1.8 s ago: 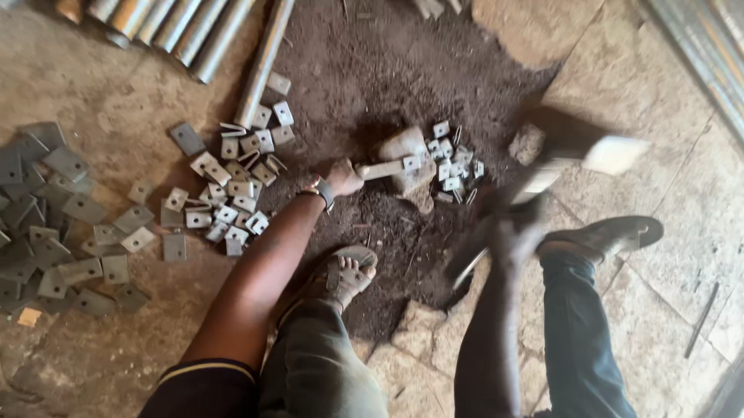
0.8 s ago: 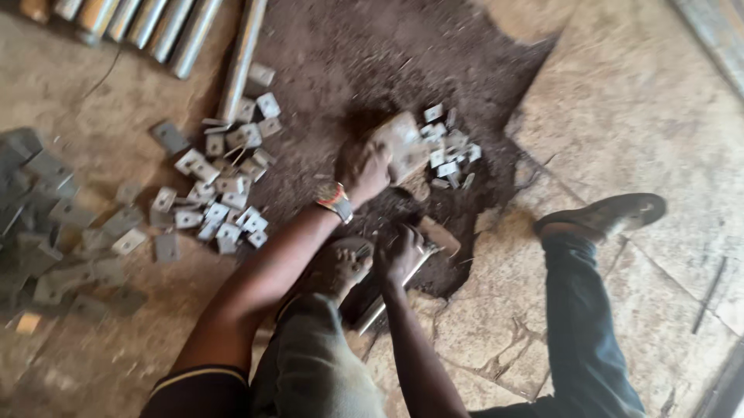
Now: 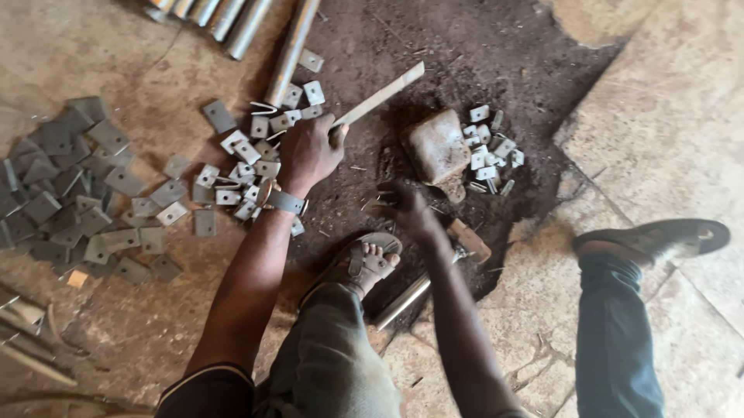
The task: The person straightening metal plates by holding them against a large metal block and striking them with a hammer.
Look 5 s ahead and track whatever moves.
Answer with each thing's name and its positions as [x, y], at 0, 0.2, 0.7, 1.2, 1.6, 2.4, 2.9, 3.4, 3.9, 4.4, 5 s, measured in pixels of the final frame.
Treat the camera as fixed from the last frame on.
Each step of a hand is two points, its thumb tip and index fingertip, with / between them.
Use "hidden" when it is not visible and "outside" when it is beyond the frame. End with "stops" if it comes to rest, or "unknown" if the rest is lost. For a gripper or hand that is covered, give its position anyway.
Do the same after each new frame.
sledge hammer with metal handle: [432, 274] [432, 274] [432, 274] [432, 274] [481, 248] [605, 169] [476, 232] [447, 275] stops
flat metal bar: [374, 100] [386, 118] [405, 162] [413, 156] [413, 159] [415, 162] [416, 162] [454, 123] [382, 113] [403, 157] [412, 156]
bent metal plate with hole: hidden hidden [448, 153] [446, 151] [445, 151] [445, 150] [447, 149] [489, 111] hidden hidden hidden
bent metal plate with hole: hidden [394, 161] [394, 161] [394, 161] [394, 161] [394, 161] [394, 161] [399, 162] [404, 163] [454, 151] [447, 149]
left hand: [344, 125]/[331, 136] [353, 141]/[340, 150] [384, 161]/[369, 175] [394, 156]/[376, 168] [386, 170]/[375, 172] [391, 180]/[380, 179] [398, 175]/[388, 178] [417, 140]/[415, 142] [351, 140]/[342, 147] [380, 160]/[370, 168] [387, 158]/[371, 166]
right hand: [373, 209]/[374, 184] [414, 189]/[412, 175] [439, 154]/[441, 142] [457, 229]/[483, 231] [465, 248]/[469, 239] [540, 179]/[570, 168] [447, 232]/[470, 224] [406, 220]/[418, 208] [410, 172]/[406, 154] [446, 151]/[444, 139] [472, 212]/[474, 206]

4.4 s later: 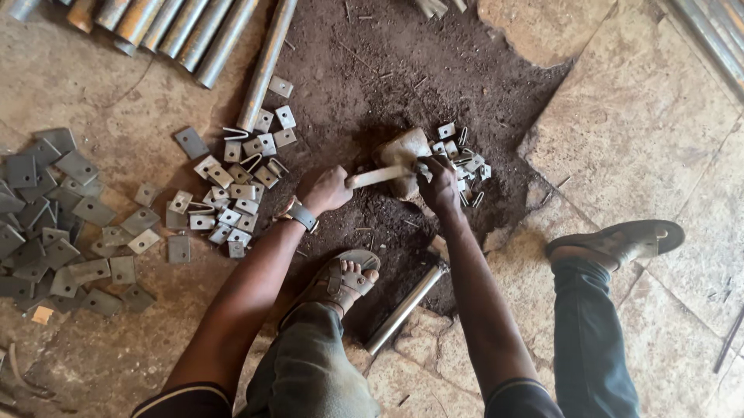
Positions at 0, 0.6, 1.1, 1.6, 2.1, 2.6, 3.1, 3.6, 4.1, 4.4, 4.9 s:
sledge hammer with metal handle: [423, 287] [423, 287] [444, 272] [572, 226] [596, 196] [514, 191] [416, 280] [409, 284] stops
flat metal bar: [377, 176] [385, 174] [385, 173] [386, 175] [388, 175] [386, 175] [413, 166] [357, 99] [281, 73] [302, 95] [334, 151]
bent metal plate with hole: [421, 170] [416, 168] [415, 166] [418, 166] [419, 166] [417, 165] [442, 160] hidden hidden hidden hidden
bent metal plate with hole: hidden hidden hidden hidden hidden hidden hidden hidden [278, 168] [286, 180] [401, 170]
left hand: [354, 180]/[346, 188] [361, 177]/[347, 186] [366, 175]/[357, 185] [360, 186]/[349, 189] [360, 188]/[350, 193] [360, 181]/[352, 188] [386, 173]/[378, 173] [324, 136]/[319, 145] [249, 122]/[244, 143] [269, 131]/[260, 152] [306, 170]/[297, 185]
right hand: [416, 168]/[414, 157] [446, 226]/[447, 219] [429, 262]/[431, 258] [506, 182]/[533, 179] [523, 184]/[547, 184] [478, 190]/[504, 183] [406, 267]/[440, 258] [328, 230]/[334, 216] [284, 152]/[288, 157] [283, 183]/[289, 164] [395, 175]/[404, 172]

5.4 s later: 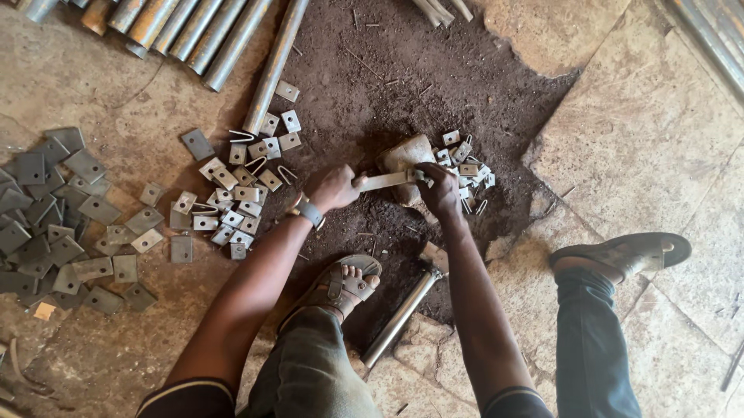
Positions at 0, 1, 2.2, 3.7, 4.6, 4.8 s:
sledge hammer with metal handle: [416, 296] [468, 267] [469, 200] [417, 286] stops
flat metal bar: [384, 181] [391, 182] [392, 181] [273, 64] [385, 190] [385, 182]
bent metal plate with hole: [287, 175] [287, 175] [287, 175] [286, 176] [421, 176] [418, 174]
left hand: [362, 183]/[348, 192] [363, 194]/[356, 194] [366, 198]/[357, 196] [261, 116]/[261, 134] [355, 197]/[345, 211] [365, 182]/[352, 197]
right hand: [413, 176]/[413, 164] [453, 270]/[473, 256] [446, 210]/[461, 207] [286, 185]/[295, 161] [421, 176]/[417, 169] [420, 171]/[410, 166]

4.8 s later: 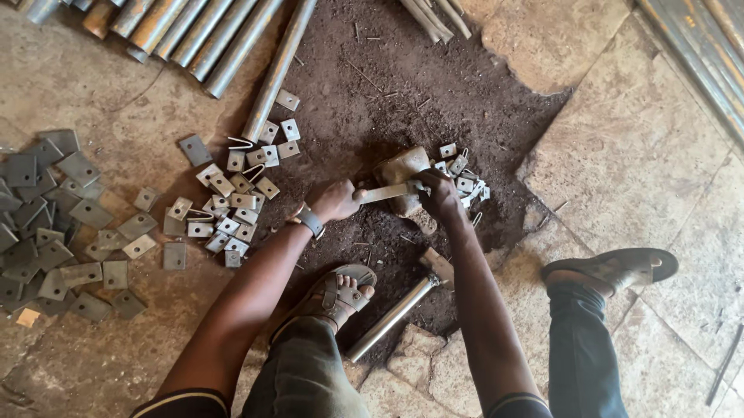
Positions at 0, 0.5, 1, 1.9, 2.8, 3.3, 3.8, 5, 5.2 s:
sledge hammer with metal handle: [410, 300] [410, 300] [486, 274] [517, 220] [414, 301] [415, 289] stops
flat metal bar: [382, 193] [387, 192] [388, 194] [388, 196] [440, 176] [450, 176] [398, 150] [357, 166] [357, 169]
bent metal plate with hole: [415, 186] [417, 183] [417, 184] [416, 186] [478, 167] [459, 163] hidden hidden hidden
left hand: [363, 193]/[349, 208] [360, 198]/[347, 207] [359, 204]/[346, 211] [360, 209]/[350, 217] [396, 204]/[400, 184] [395, 207]/[395, 201] [365, 184]/[361, 186] [429, 217]/[423, 216] [430, 216]/[423, 215]
right hand: [417, 183]/[408, 178] [416, 283]/[438, 288] [464, 278]/[478, 263] [473, 207]/[481, 213] [391, 266]/[407, 260] [374, 257]/[389, 251] [341, 235]/[351, 226] [405, 173]/[419, 154] [402, 180]/[416, 151]

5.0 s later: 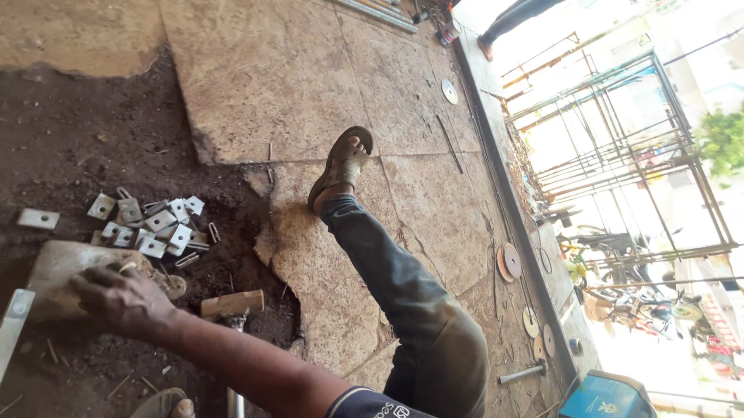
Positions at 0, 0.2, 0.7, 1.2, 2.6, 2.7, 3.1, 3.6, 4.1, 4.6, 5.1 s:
sledge hammer with metal handle: [235, 343] [235, 343] [235, 343] [235, 343] [236, 336] [221, 325] [287, 182] [212, 172] [159, 223] [204, 336] [215, 351]
flat metal bar: [9, 337] [17, 337] [27, 346] [59, 329] [79, 306] [78, 303] [80, 303] [83, 301] [81, 300] [80, 294] [12, 285]
bent metal plate with hole: hidden hidden hidden [95, 262] [105, 263] [103, 262] [105, 263] [102, 262] [100, 260] [97, 259] [33, 232]
left hand: [178, 280]/[173, 284] [180, 277]/[174, 281] [141, 294]/[135, 297] [17, 382]/[14, 406] [54, 329]/[59, 363] [56, 335]/[56, 360] [60, 345]/[58, 369] [68, 344]/[62, 368] [68, 344]/[61, 361] [74, 337]/[71, 350] [5, 353]/outside
right hand: [59, 301]/[46, 268] [66, 309]/[38, 268] [46, 306]/[27, 296] [105, 265]/[82, 256] [213, 339]/[214, 325] [207, 339]/[205, 313] [226, 190]/[231, 168] [184, 209]/[201, 177] [149, 256]/[155, 226] [194, 358]/[205, 319] [96, 398]/[96, 374]

